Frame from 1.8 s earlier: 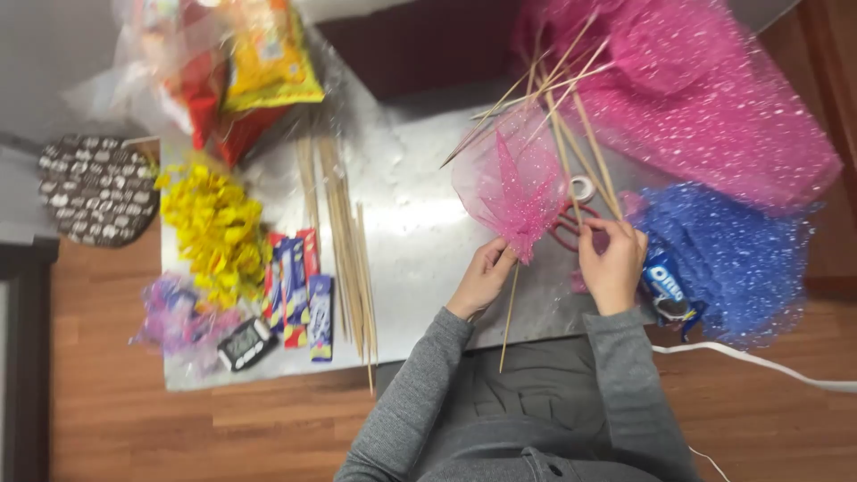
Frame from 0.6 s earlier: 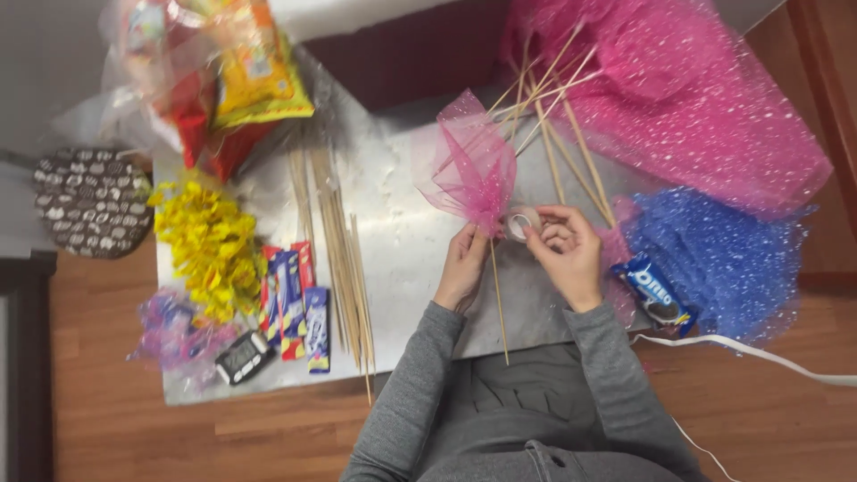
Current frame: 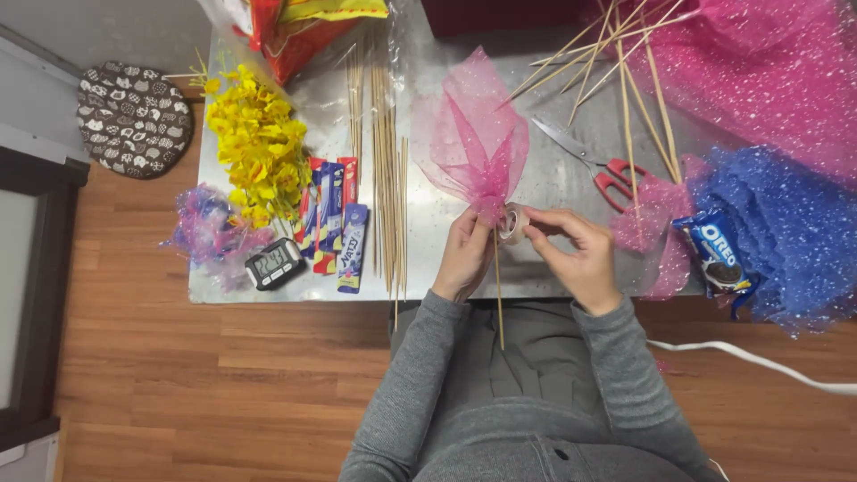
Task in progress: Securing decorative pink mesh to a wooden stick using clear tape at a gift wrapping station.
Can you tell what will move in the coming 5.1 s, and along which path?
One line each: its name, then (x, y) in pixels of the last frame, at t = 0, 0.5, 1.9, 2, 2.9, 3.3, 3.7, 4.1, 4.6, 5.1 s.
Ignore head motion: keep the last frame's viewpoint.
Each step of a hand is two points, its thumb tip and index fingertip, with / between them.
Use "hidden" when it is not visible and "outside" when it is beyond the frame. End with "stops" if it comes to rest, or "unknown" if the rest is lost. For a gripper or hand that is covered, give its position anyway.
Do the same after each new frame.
pink mesh bunch on a wooden stick: (482, 163) (500, 167) (503, 170) (500, 170) (501, 170) (508, 171) (507, 170) stops
roll of clear tape: (510, 222) (516, 237) (518, 238) (517, 237) (518, 239) (520, 241) (519, 241) (517, 240) stops
left hand: (491, 205)/(504, 214) (500, 214)/(514, 224) (508, 208)/(517, 229) (506, 208)/(515, 228) (504, 210)/(512, 229) (509, 214)/(519, 228) (508, 213)/(518, 228) (507, 212)/(517, 229) stops
right hand: (524, 229)/(528, 213) (533, 231)/(531, 228) (537, 229)/(530, 226) (537, 228)/(530, 225) (540, 234)/(534, 229) (539, 239)/(544, 236) (541, 235)/(537, 231) (541, 235)/(535, 230) (538, 235)/(535, 231) (532, 238)/(536, 237)

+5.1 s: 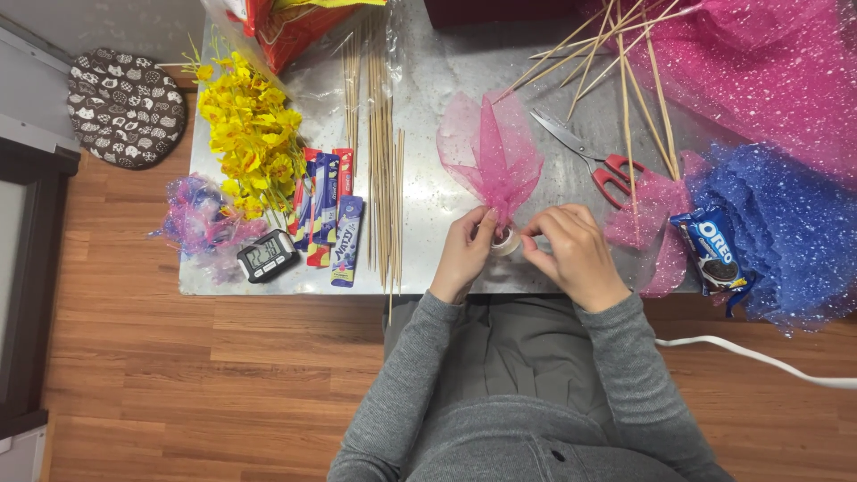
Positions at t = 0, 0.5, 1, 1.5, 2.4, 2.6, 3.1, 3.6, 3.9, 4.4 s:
roll of clear tape: (505, 240) (507, 239) (507, 237) (509, 234) (509, 234) (507, 234) (511, 237) (512, 237) (510, 238) (523, 233)
right hand: (526, 239)/(529, 238) (528, 235)/(522, 229) (527, 234)/(524, 230) (528, 232)/(524, 228) (531, 232)/(529, 225) (528, 232)/(524, 229) (528, 236)/(535, 241) (540, 233)/(536, 228) (527, 240)/(529, 234) (545, 220)/(545, 223)

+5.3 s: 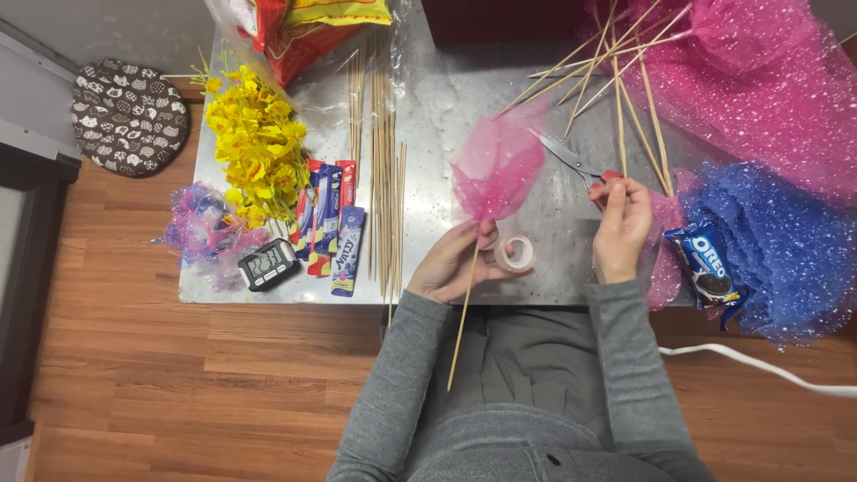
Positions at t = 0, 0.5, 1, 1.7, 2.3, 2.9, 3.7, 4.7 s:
pink mesh bunch on a wooden stick: (494, 179) (441, 174) (429, 175) (416, 168) (428, 139) (454, 143) (447, 132) (472, 122)
roll of clear tape: (516, 252) (477, 244) (467, 253) (455, 246) (461, 222) (466, 220) (464, 214) (542, 184)
red-handled scissors: (589, 174) (584, 174) (583, 174) (583, 174) (581, 161) (592, 209) (603, 179) (578, 185)
left hand: (480, 224)/(491, 230) (428, 225)/(434, 233) (426, 227)/(431, 240) (412, 227)/(416, 237) (419, 194)/(429, 197) (443, 183)/(454, 190) (436, 178)/(443, 186) (461, 176)/(477, 180)
right hand: (620, 186)/(612, 187) (634, 172)/(626, 176) (627, 171)/(621, 174) (609, 192)/(614, 181) (600, 199)/(600, 180) (637, 234)/(631, 193) (617, 206)/(630, 172) (529, 207)/(546, 155)

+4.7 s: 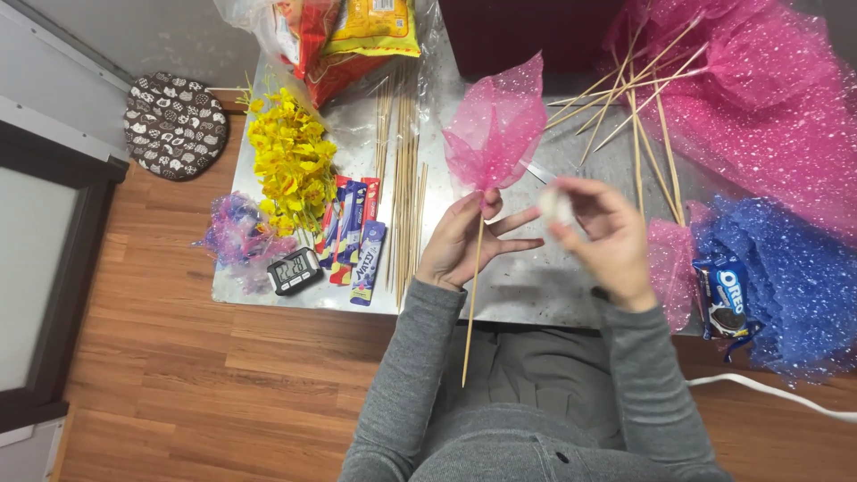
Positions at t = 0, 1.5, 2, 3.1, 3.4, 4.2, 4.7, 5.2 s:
pink mesh bunch on a wooden stick: (491, 147) (496, 153) (496, 169) (503, 178) (502, 177) (509, 186) stops
left hand: (479, 197)/(493, 201) (491, 201)/(508, 208) (508, 208)/(521, 222) (516, 215)/(530, 220) (512, 219)/(525, 224) (525, 224)/(543, 233) (536, 242)/(545, 231) (516, 227)/(533, 233)
right hand: (542, 228)/(560, 180) (549, 233)/(547, 233) (515, 224)/(520, 217) (522, 232)/(529, 228) (523, 240)/(526, 234) (536, 233)/(547, 233) (536, 235)/(545, 231) (533, 235)/(539, 228)

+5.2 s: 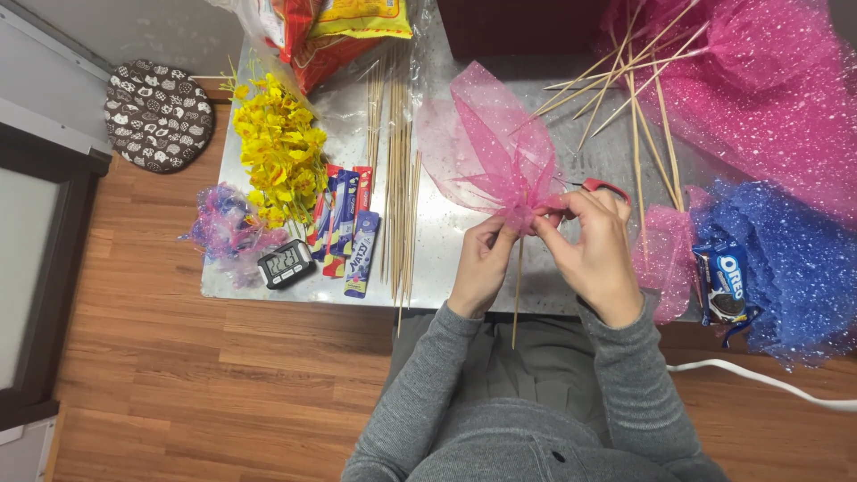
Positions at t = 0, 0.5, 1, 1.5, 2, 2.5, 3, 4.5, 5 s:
pink mesh bunch on a wooden stick: (506, 174) (505, 173) (512, 166) (512, 184) (515, 213) (520, 213) (520, 210) (532, 207) (528, 205)
left hand: (518, 214)/(537, 221) (513, 215)/(531, 221) (524, 211)/(540, 209) (519, 227)/(532, 230) (521, 255)/(532, 261) (520, 257)/(528, 265) (522, 253)/(529, 256) (522, 257)/(521, 254) (520, 258)/(526, 241)
right hand: (536, 223)/(543, 216) (529, 219)/(543, 216) (526, 220)/(538, 216) (520, 227)/(533, 225) (526, 259)/(536, 238) (522, 264)/(529, 247) (523, 256)/(527, 242) (529, 257)/(540, 243) (518, 251)/(526, 235)

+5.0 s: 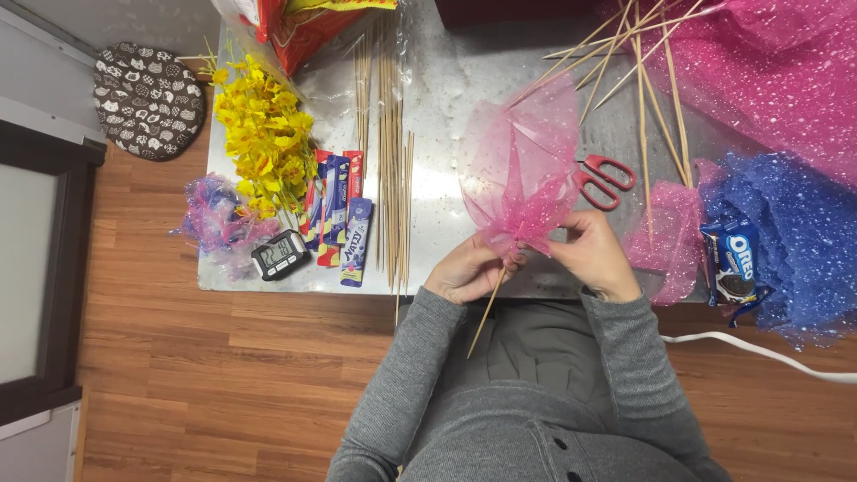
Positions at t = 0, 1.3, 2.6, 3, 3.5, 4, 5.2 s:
pink mesh bunch on a wooden stick: (521, 191) (535, 174) (541, 175) (539, 179) (542, 184) (554, 189) (538, 186)
left hand: (514, 247)/(520, 230) (508, 220)/(513, 220) (503, 224)/(511, 225) (502, 228)/(507, 233) (503, 230)/(509, 232) (503, 223)/(514, 227) (522, 225)/(512, 208)
right hand: (510, 243)/(519, 226) (516, 227)/(531, 216) (503, 227)/(521, 227) (505, 235)/(521, 231) (502, 237)/(523, 222) (507, 236)/(529, 197) (516, 237)/(516, 207)

